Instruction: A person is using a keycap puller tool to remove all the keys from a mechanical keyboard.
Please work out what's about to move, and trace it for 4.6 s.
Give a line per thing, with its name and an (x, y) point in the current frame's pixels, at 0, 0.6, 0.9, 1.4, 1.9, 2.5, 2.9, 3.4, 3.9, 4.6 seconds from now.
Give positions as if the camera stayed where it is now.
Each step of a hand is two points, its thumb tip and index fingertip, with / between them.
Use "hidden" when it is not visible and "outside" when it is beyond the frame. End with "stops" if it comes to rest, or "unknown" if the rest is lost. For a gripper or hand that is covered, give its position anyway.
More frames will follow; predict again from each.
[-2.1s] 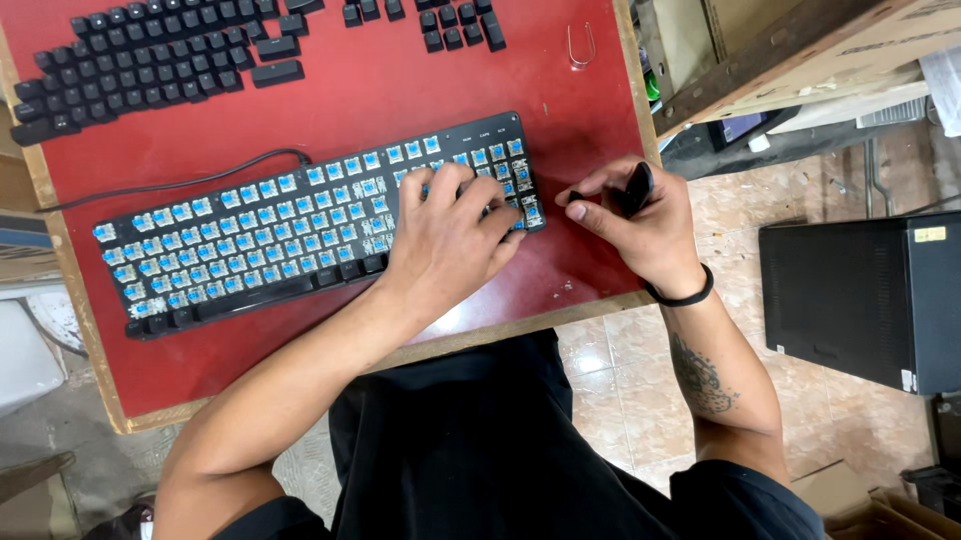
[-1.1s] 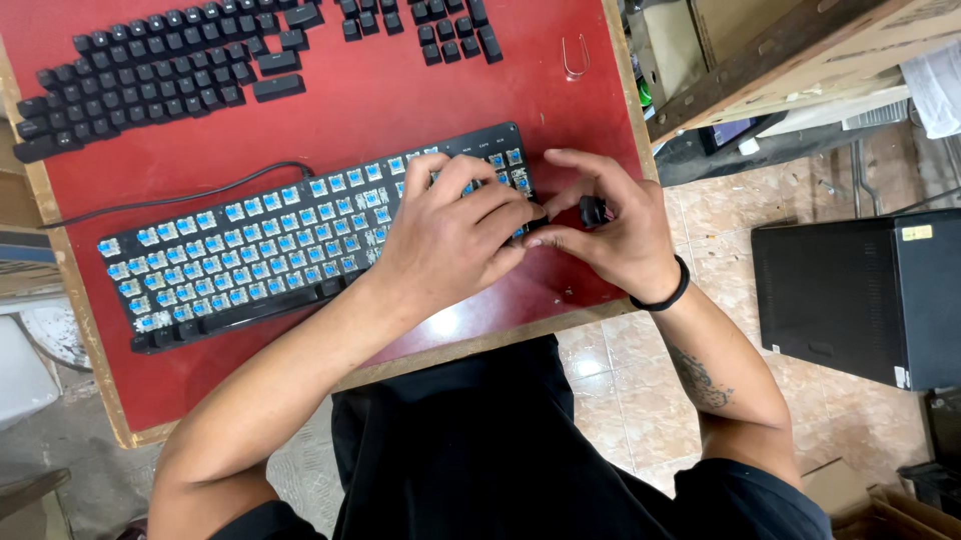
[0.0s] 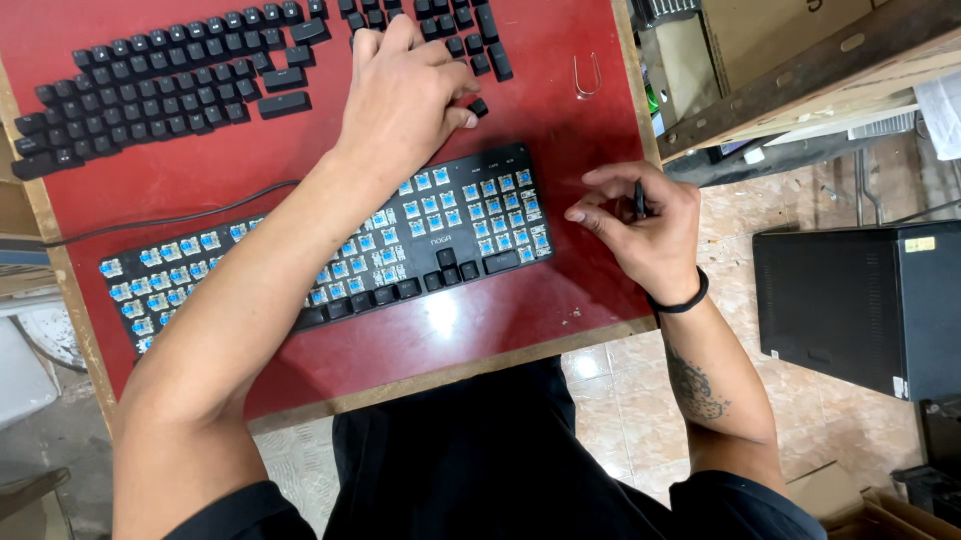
black-handled wire keycap puller: (638, 199) (632, 205) (627, 196) (601, 193) (533, 250) (545, 231) (600, 191) (591, 202) (596, 181) (514, 219)
small black keycap: (478, 108) (484, 89) (488, 77) stops
wide black keycap: (500, 261) (500, 261) (500, 261) (500, 261) (500, 255) (499, 249) (436, 140) (463, 89) (455, 88) (455, 88)
left hand: (479, 115)/(471, 87) (497, 69)/(479, 66) (484, 67)/(464, 72) (490, 241)/(470, 226) (490, 249)/(473, 262) (490, 257)/(484, 239) (431, 150)/(424, 128) (452, 89)/(441, 91) (453, 112)/(433, 88) (418, 229)/(429, 196)
right hand: (563, 210)/(590, 183) (564, 211)/(588, 189) (581, 195)/(595, 168) (588, 199)/(589, 187) (528, 259)/(523, 230) (527, 256)/(522, 224) (559, 196)/(567, 194) (553, 208)/(562, 201) (600, 197)/(577, 179) (506, 227)/(494, 208)

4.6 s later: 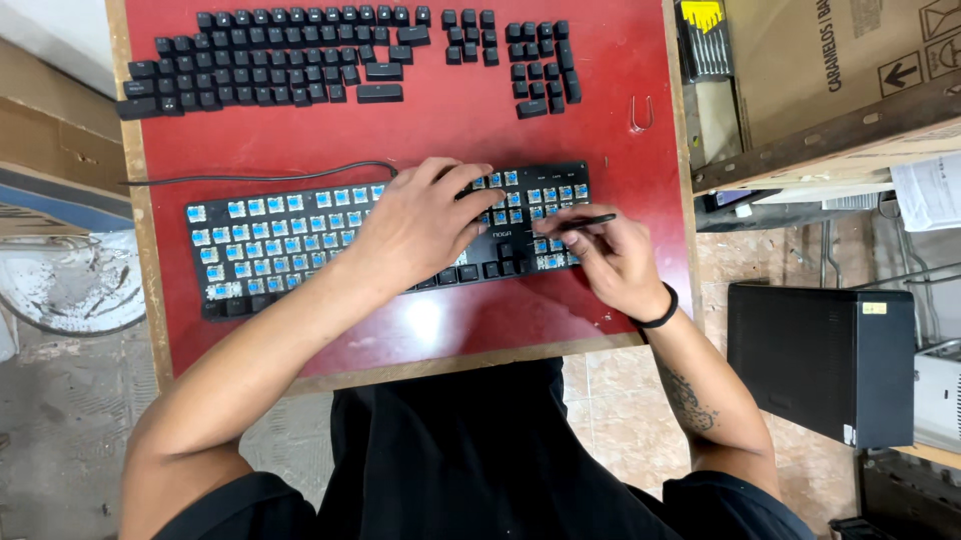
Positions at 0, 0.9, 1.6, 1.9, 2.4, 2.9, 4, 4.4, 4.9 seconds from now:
black-handled wire keycap puller: (577, 225) (520, 254) (582, 166) (596, 191) (530, 195) (590, 191) (617, 186) (611, 186) (545, 200)
small black keycap: (505, 251) hidden (517, 208) (504, 211) (523, 208) (540, 204) (573, 198) (569, 198) (517, 157)
left hand: (478, 225)/(494, 197) (482, 219)/(497, 200) (503, 198)/(489, 201) (487, 195)/(484, 198) (498, 203)/(492, 200) (500, 212)/(493, 213) (504, 249)/(496, 248) (505, 250)/(490, 250) (519, 221)/(522, 215)
right hand: (568, 231)/(560, 214) (524, 244)/(506, 244) (572, 179)/(570, 160) (582, 197)/(584, 186) (500, 222)/(507, 199) (525, 207)/(531, 188) (556, 211)/(566, 191) (555, 210)/(566, 189) (534, 229)/(553, 133)

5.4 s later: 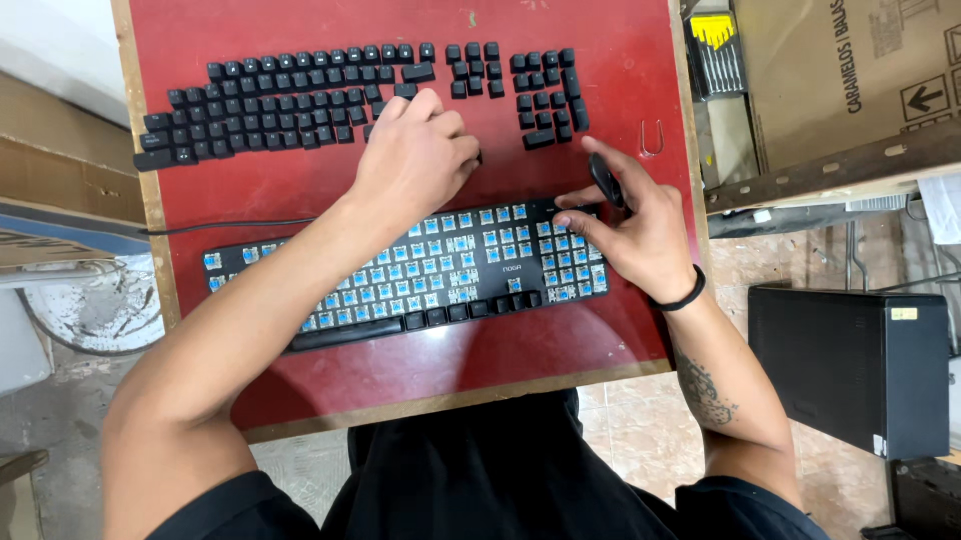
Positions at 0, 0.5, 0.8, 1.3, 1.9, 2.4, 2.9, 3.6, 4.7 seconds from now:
black-handled wire keycap puller: (607, 183) (608, 189) (614, 176) (622, 208) (558, 302) (566, 298) (613, 235) (613, 221) (622, 220)
small black keycap: (478, 156) (482, 118) stops
small black keycap: (533, 299) (533, 299) (533, 299) (533, 299) (533, 299) (521, 304) (539, 285) (546, 281) (498, 154)
left hand: (477, 156)/(465, 154) (475, 101)/(465, 111) (479, 105)/(470, 103) (502, 186)/(493, 165) (511, 319)/(505, 286) (500, 316)/(503, 285) (536, 306)/(527, 271) (546, 277)/(527, 272) (487, 150)/(489, 149)
right hand: (557, 216)/(588, 137) (563, 213)/(580, 160) (604, 206)/(605, 158) (614, 231)/(623, 222) (560, 301)/(563, 296) (556, 297)/(557, 296) (606, 250)/(612, 238) (605, 238)/(604, 231) (580, 236)/(587, 217)

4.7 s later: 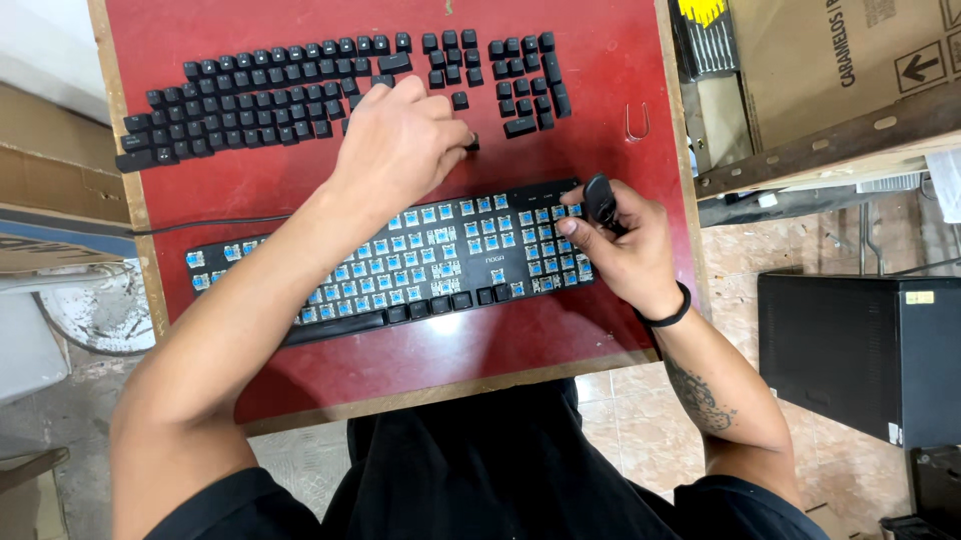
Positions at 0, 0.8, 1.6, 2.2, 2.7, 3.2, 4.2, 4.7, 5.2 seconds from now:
black-handled wire keycap puller: (602, 206) (615, 194) (512, 293) (539, 250) (619, 210) (536, 273) (558, 271) (576, 256) (574, 261)
small black keycap: (473, 143) (480, 117) (472, 125) stops
small black keycap: (502, 293) (502, 293) (502, 293) (498, 285) (479, 270) (512, 281) (530, 272) (553, 251) (550, 259)
left hand: (465, 140)/(467, 138) (474, 115)/(468, 111) (464, 311)/(457, 289) (468, 316)/(459, 289) (472, 278)/(465, 278) (487, 296)/(488, 292) (499, 300)/(494, 300) (484, 302)/(477, 304) (483, 297)/(472, 311)
right hand: (560, 224)/(567, 204) (576, 208)/(578, 198) (503, 294)/(486, 285) (523, 270)/(508, 264) (602, 213)/(592, 203) (502, 297)/(502, 278) (505, 294)/(511, 260) (540, 265)/(547, 237) (536, 276)/(541, 249)

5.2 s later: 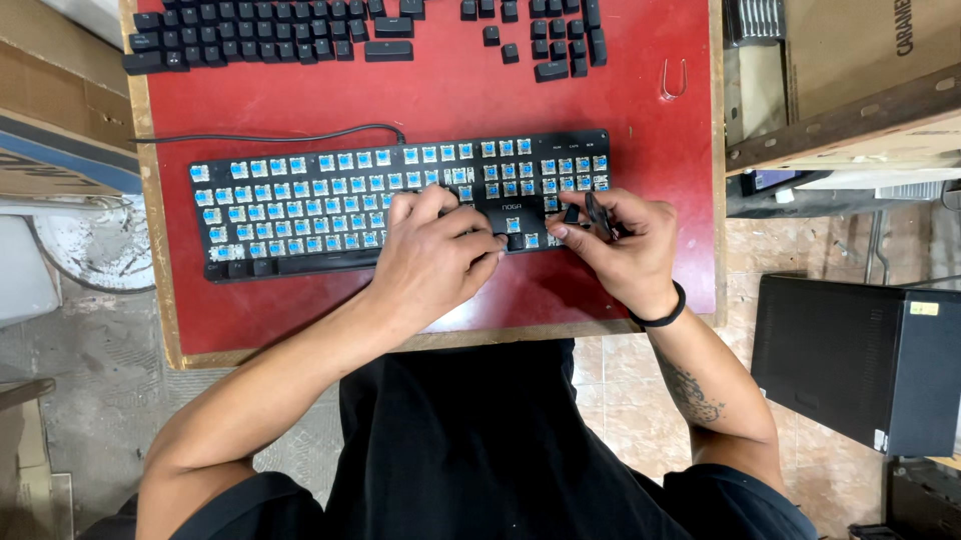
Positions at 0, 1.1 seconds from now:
black-handled wire keycap puller: (598, 214) (558, 225)
left hand: (499, 243)/(487, 256) (525, 233)/(526, 227)
right hand: (556, 227)/(565, 198) (532, 242)/(545, 214)

